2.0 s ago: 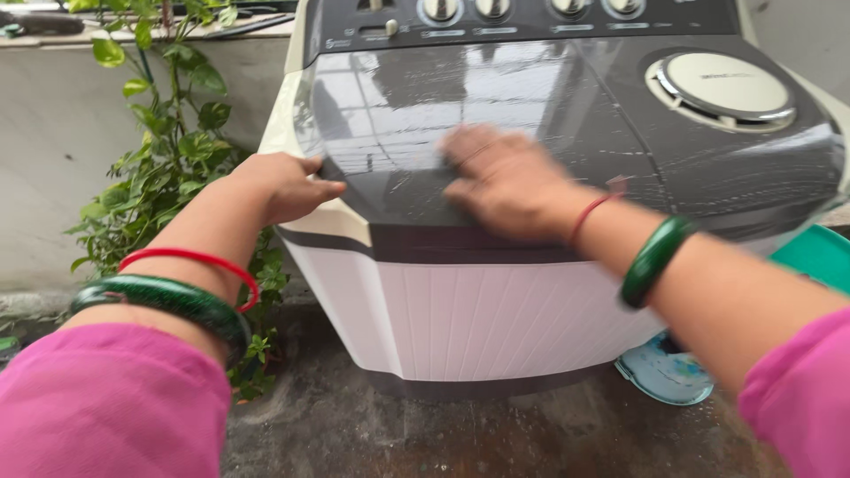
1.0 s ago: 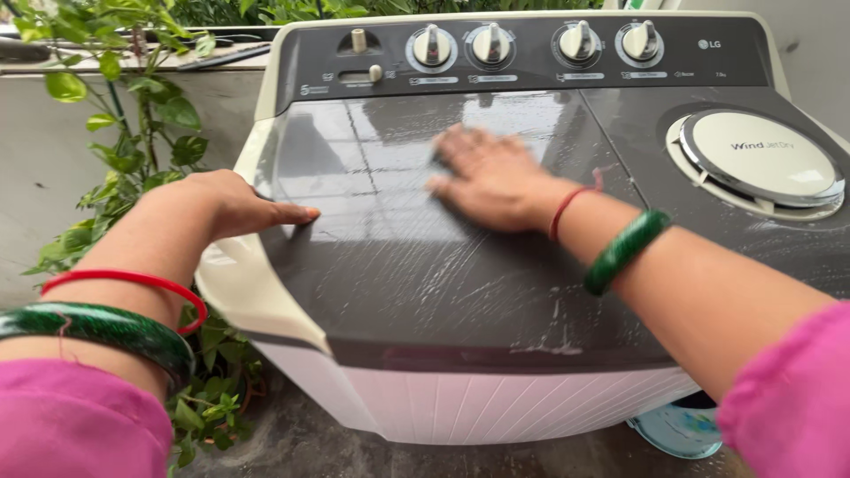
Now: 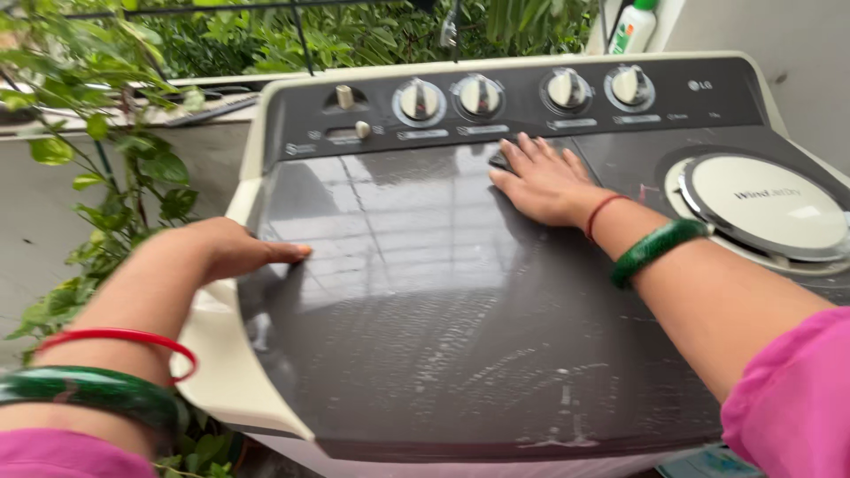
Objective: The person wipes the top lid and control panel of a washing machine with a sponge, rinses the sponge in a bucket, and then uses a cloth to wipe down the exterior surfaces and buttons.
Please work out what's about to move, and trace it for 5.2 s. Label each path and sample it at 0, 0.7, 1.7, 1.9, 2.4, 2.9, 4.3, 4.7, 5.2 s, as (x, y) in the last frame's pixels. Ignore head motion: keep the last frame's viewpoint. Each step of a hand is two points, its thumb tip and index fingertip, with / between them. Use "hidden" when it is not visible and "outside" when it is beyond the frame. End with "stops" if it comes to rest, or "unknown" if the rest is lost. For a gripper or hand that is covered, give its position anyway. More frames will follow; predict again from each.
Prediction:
dark green scrub pad: (505, 161) (292, 208) (228, 269) (222, 319) (452, 338) (249, 362) (381, 334) (460, 315) (571, 324)
left hand: (307, 257)/(252, 255) (216, 208)/(224, 219) (215, 202)/(237, 219) (246, 211)/(254, 225) (265, 265)/(260, 282) (211, 258)/(231, 246) (335, 280)/(325, 274) (358, 299)/(340, 271) (474, 317)/(453, 287)
right hand: (483, 173)/(497, 139) (290, 219)/(287, 189) (215, 304)/(226, 248) (207, 397)/(198, 327) (457, 419)/(429, 328) (232, 454)/(232, 358) (371, 380)/(384, 309) (437, 352)/(474, 286) (546, 359)/(562, 286)

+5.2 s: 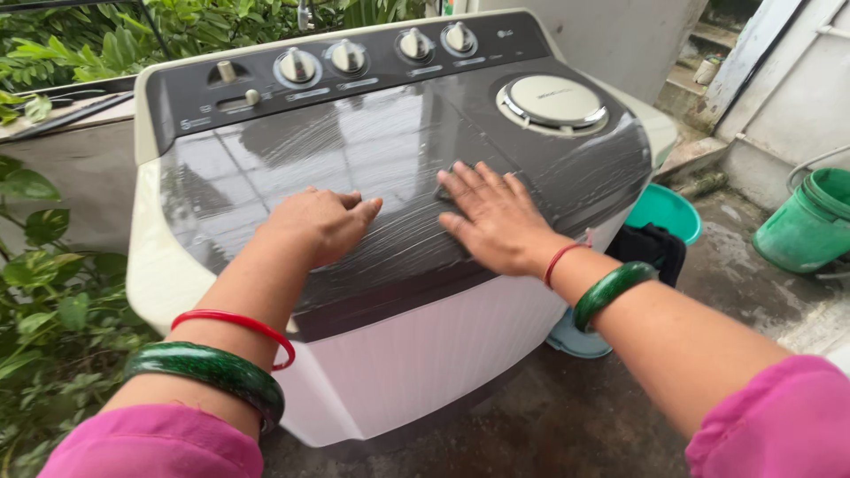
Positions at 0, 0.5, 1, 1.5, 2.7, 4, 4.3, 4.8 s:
dark green scrub pad: (450, 194) (494, 198) hidden hidden hidden hidden (380, 202) (570, 158)
left hand: (378, 202)/(360, 197) (437, 242)/(388, 181) (465, 231)/(396, 178) (463, 236)/(395, 180) (231, 133)/(231, 150) (296, 225)/(256, 179) (349, 220)/(317, 184) (517, 212)/(468, 158)
right hand: (438, 220)/(439, 171) (496, 232)/(490, 177) (558, 181)/(562, 141) (542, 190)/(531, 153) (262, 200)/(268, 166) (366, 191)/(374, 162) (386, 239)/(373, 198) (553, 179)/(558, 137)

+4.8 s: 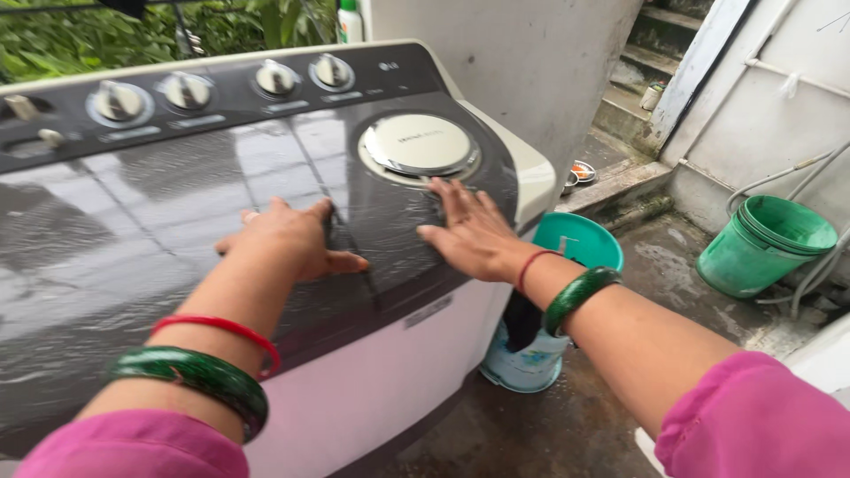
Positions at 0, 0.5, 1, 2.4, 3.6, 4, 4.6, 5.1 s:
dark green scrub pad: (444, 202) (473, 190) (380, 206) (321, 168) (504, 185) (483, 124) (427, 97) (387, 76)
left hand: (370, 270)/(327, 202) (378, 238)/(317, 179) (311, 192)/(301, 199) (278, 183)/(294, 166) (402, 194)/(339, 193) (389, 207)/(324, 174) (355, 193)/(316, 140) (350, 176)/(307, 127)
right hand: (421, 228)/(435, 176) (470, 220)/(455, 174) (370, 271)/(356, 209) (313, 204)/(311, 163) (518, 164)/(497, 166) (493, 117)/(475, 109) (432, 75)/(415, 79) (390, 91)/(393, 85)

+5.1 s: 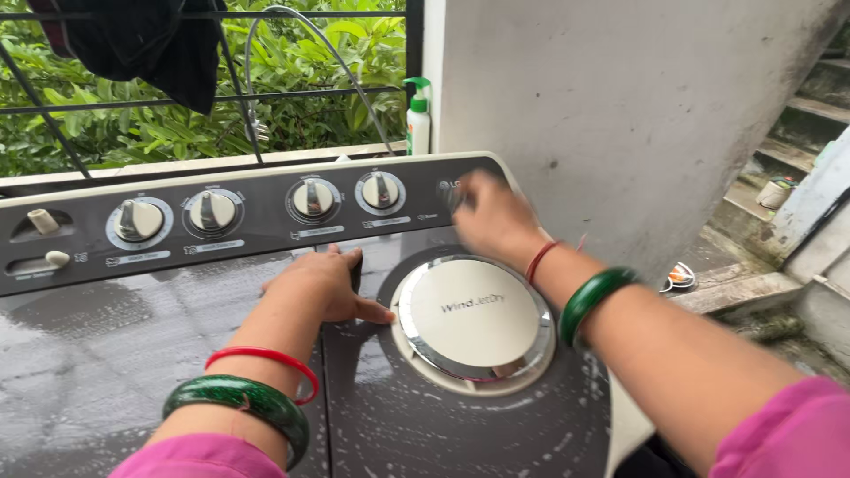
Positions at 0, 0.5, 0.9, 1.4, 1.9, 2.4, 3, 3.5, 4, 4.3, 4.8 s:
dark green scrub pad: (457, 195) (431, 226) (356, 265) (502, 217) (402, 233) (388, 253) (458, 210) (522, 230) (563, 273) (562, 287) (518, 257)
left hand: (393, 323)/(355, 246) (392, 323)/(347, 240) (385, 322)/(341, 236) (398, 318)/(337, 241) (398, 321)/(343, 243) (403, 319)/(360, 243) (402, 315)/(356, 245) (408, 278)/(377, 261) (535, 334)/(483, 271) (556, 344)/(491, 297) (551, 326)/(502, 253)
right hand: (457, 215)/(463, 202) (421, 257)/(425, 223) (353, 265)/(357, 230) (463, 243)/(488, 212) (395, 259)/(394, 225) (378, 264)/(380, 228) (436, 245)/(440, 215) (516, 251)/(516, 225) (560, 299)/(558, 260) (579, 307)/(556, 290) (527, 282)/(509, 248)

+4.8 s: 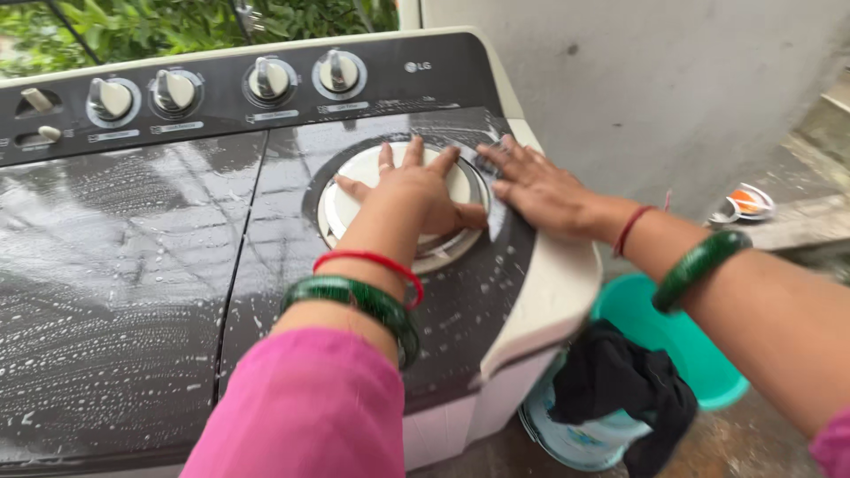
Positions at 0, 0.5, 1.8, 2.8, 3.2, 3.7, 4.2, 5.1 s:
dark green scrub pad: (494, 157) (495, 123) (542, 175) (440, 264) (317, 311) (380, 282) (146, 307) hidden
left hand: (490, 222)/(456, 146) (499, 218)/(462, 141) (479, 242)/(456, 163) (317, 259)/(328, 239) (251, 305)/(267, 279) (226, 312)/(254, 283) (9, 319)/(50, 296) outside/(13, 266)
right hand: (499, 184)/(489, 148) (487, 143)/(487, 107) (536, 196)/(545, 160) (423, 311)/(424, 239) (312, 369)/(296, 292) (368, 333)/(367, 262) (111, 365)/(142, 289) (134, 244)/(170, 194)

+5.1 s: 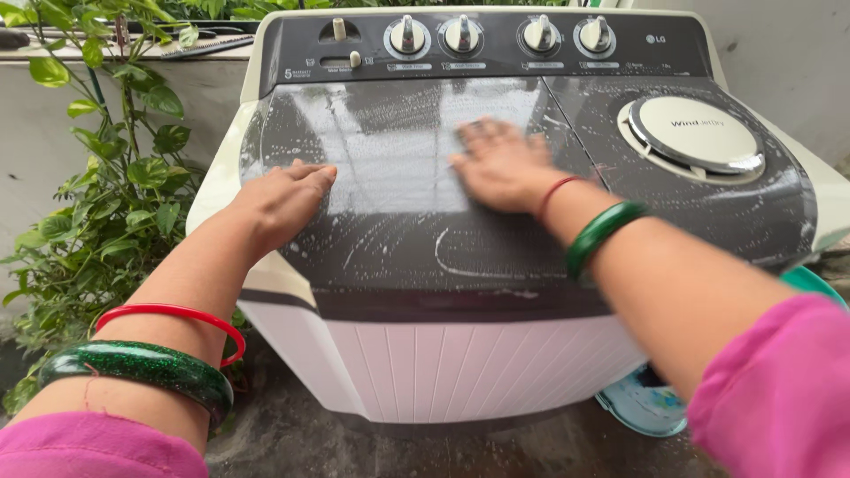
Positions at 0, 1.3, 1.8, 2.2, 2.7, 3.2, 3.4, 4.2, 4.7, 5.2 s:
dark green scrub pad: hidden (391, 84) (350, 89) (330, 58) (325, 35) (304, 37) (283, 68) (288, 31) (287, 30) (298, 59)
left hand: (329, 173)/(325, 167) (334, 164)/(317, 109) (316, 123)/(314, 59) (316, 134)/(305, 47) (299, 120)/(270, 30) (280, 119)/(263, 52) (269, 119)/(270, 62) (256, 48)/(274, 62) (247, 36)/(269, 61) (254, 48)/(275, 66)
right hand: (453, 159)/(462, 125) (380, 106)/(388, 74) (340, 121)/(339, 94) (349, 63)/(318, 56) (288, 79)/(308, 30) (264, 80)/(271, 42) (272, 105)/(268, 72) (265, 69)/(262, 42) (263, 77)/(264, 40) (263, 106)/(273, 68)

